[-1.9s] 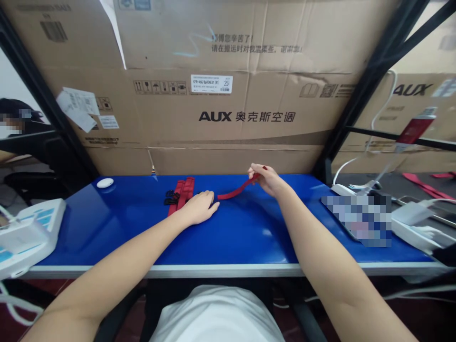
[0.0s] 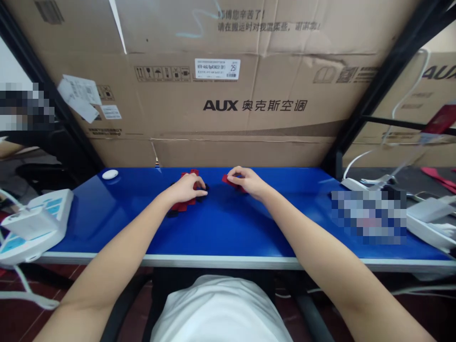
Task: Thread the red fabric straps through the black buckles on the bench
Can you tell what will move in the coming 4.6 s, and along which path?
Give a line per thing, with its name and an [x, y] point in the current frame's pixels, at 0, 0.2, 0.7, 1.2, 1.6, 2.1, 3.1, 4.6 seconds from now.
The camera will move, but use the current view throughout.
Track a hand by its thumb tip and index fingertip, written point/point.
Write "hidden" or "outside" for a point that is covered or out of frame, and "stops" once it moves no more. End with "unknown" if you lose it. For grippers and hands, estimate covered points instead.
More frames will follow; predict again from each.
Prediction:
red fabric strap: [232, 181] [235, 179] [222, 190] [224, 188] [223, 187] [223, 186] [219, 187] [214, 184]
black slider buckle: [202, 190] [201, 191] [213, 189] [216, 187] [216, 186] [216, 185] [218, 186] [213, 184]
left hand: [208, 196]/[207, 190] [205, 205]/[203, 196] [219, 189]/[211, 183] [220, 185]/[219, 180] [218, 185]/[219, 181] [218, 185]/[220, 179] [221, 184]/[221, 180] [214, 172]/[212, 172]
right hand: [227, 178]/[229, 179] [230, 173]/[234, 175] [223, 189]/[225, 189] [225, 186]/[227, 186] [223, 186]/[225, 186] [224, 185]/[225, 185] [222, 183]/[224, 184] [215, 186]/[219, 190]

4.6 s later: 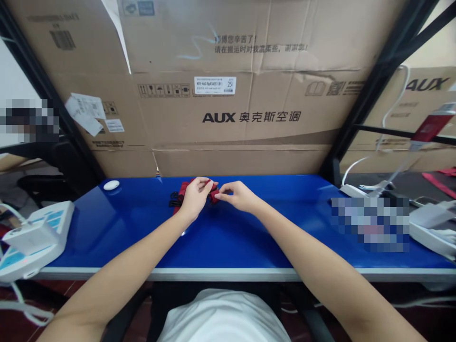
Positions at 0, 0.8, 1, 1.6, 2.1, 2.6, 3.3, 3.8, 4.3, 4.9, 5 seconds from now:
red fabric strap: [214, 194] [215, 192] [216, 189] [213, 188] [215, 189] [218, 190] [224, 200] [228, 200] [219, 195] stops
black slider buckle: [214, 194] [215, 191] [214, 189] [216, 189] [217, 189] [217, 188] [230, 192] [225, 192] [217, 187] stops
left hand: [215, 182]/[212, 182] [216, 183]/[215, 184] [216, 184]/[214, 182] [216, 185]/[214, 183] [217, 185]/[215, 185] [218, 188]/[216, 182] [220, 199]/[218, 199] [203, 200]/[203, 199] [221, 207]/[223, 197] [220, 206]/[215, 194] [220, 206]/[215, 194]
right hand: [216, 195]/[219, 199] [216, 187]/[219, 193] [218, 189]/[222, 187] [217, 189]/[223, 185] [216, 191]/[219, 194] [215, 195]/[221, 184] [231, 200]/[224, 189] [234, 202]/[229, 196] [226, 205]/[227, 192] [220, 206]/[225, 190] [220, 206]/[225, 191]

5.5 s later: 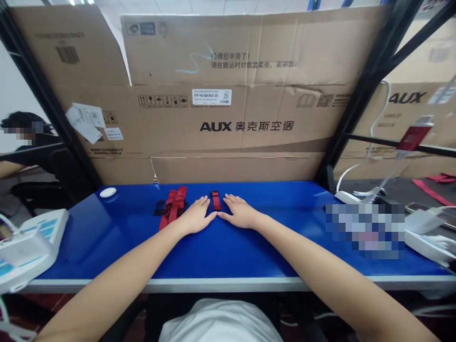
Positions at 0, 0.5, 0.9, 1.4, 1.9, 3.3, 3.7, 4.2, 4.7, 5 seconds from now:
red fabric strap: hidden hidden hidden hidden [184, 194] [234, 210] [222, 215] [234, 208] [246, 211] [250, 210]
left hand: [217, 214]/[211, 201] [217, 213]/[210, 201] [217, 213]/[211, 201] [217, 213]/[211, 201] [211, 207]/[202, 198] [223, 210]/[228, 210] [217, 204]/[221, 203] [185, 200]/[183, 199] [192, 209]/[190, 203] [199, 211]/[199, 203]

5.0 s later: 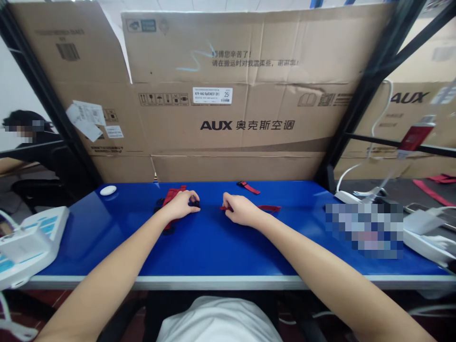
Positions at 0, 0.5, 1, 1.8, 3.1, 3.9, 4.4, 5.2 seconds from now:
red fabric strap: [249, 209] [250, 212] [236, 208] [236, 199] [217, 204] [223, 203] [219, 198] [217, 202]
black slider buckle: [195, 203] [209, 206] [218, 204] hidden [225, 200] [223, 201] [224, 198] [216, 201]
black loop buckle: hidden hidden hidden [176, 204] [209, 203] [218, 206] [205, 200] hidden
left hand: [199, 210]/[199, 202] [212, 206]/[210, 200] [218, 206]/[216, 200] [180, 207]/[178, 203] [222, 209]/[222, 200] [222, 206]/[221, 201] [204, 198]/[204, 196] [218, 193]/[212, 192]
right hand: [229, 210]/[227, 208] [222, 207]/[222, 210] [220, 206]/[221, 206] [228, 193]/[230, 193] [218, 204]/[219, 203] [229, 198]/[226, 197] [234, 198]/[236, 198] [218, 204]/[221, 211]

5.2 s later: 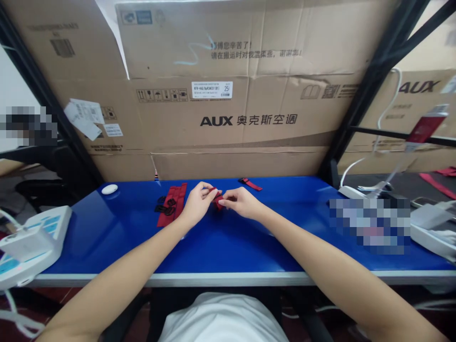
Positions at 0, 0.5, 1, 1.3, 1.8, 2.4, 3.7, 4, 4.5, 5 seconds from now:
black slider buckle: [217, 199] [219, 195] [220, 198] [220, 199] [219, 197] [216, 196] [212, 191] stops
left hand: [219, 190]/[213, 190] [219, 190]/[217, 187] [221, 193]/[219, 191] [221, 193]/[220, 192] [221, 193]/[219, 191] [214, 190]/[212, 192] [214, 210]/[212, 195] [217, 209]/[217, 198] [216, 208]/[211, 196] [216, 208]/[211, 196]
right hand: [219, 202]/[223, 208] [221, 197]/[223, 200] [222, 198]/[224, 201] [220, 197]/[223, 200] [221, 196]/[224, 201] [219, 201]/[217, 191] [217, 210]/[222, 193] unknown

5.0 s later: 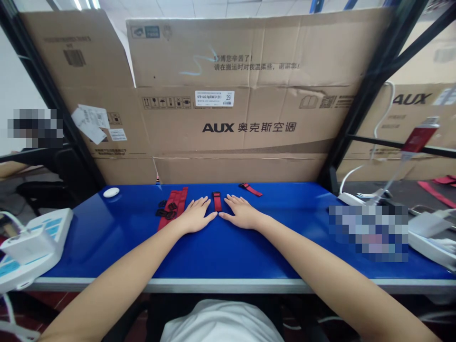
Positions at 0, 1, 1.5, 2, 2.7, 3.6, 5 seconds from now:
red fabric strap: [217, 203] [242, 192] [250, 192] stops
red fabric strap: [183, 197] [196, 195] [221, 216] [228, 215] [241, 213] [216, 205] [225, 209]
black slider buckle: [216, 195] [239, 187] [248, 186] stops
black slider buckle: hidden hidden hidden hidden [195, 202] [219, 201] [213, 206]
left hand: [217, 213]/[212, 201] [208, 210]/[203, 201] [214, 209]/[223, 205] unknown
right hand: [220, 214]/[224, 198] [245, 203]/[242, 199] [231, 216]/[231, 211] [221, 217]/[221, 209] [223, 211]/[223, 214] [220, 206]/[219, 200] [223, 208]/[226, 210]

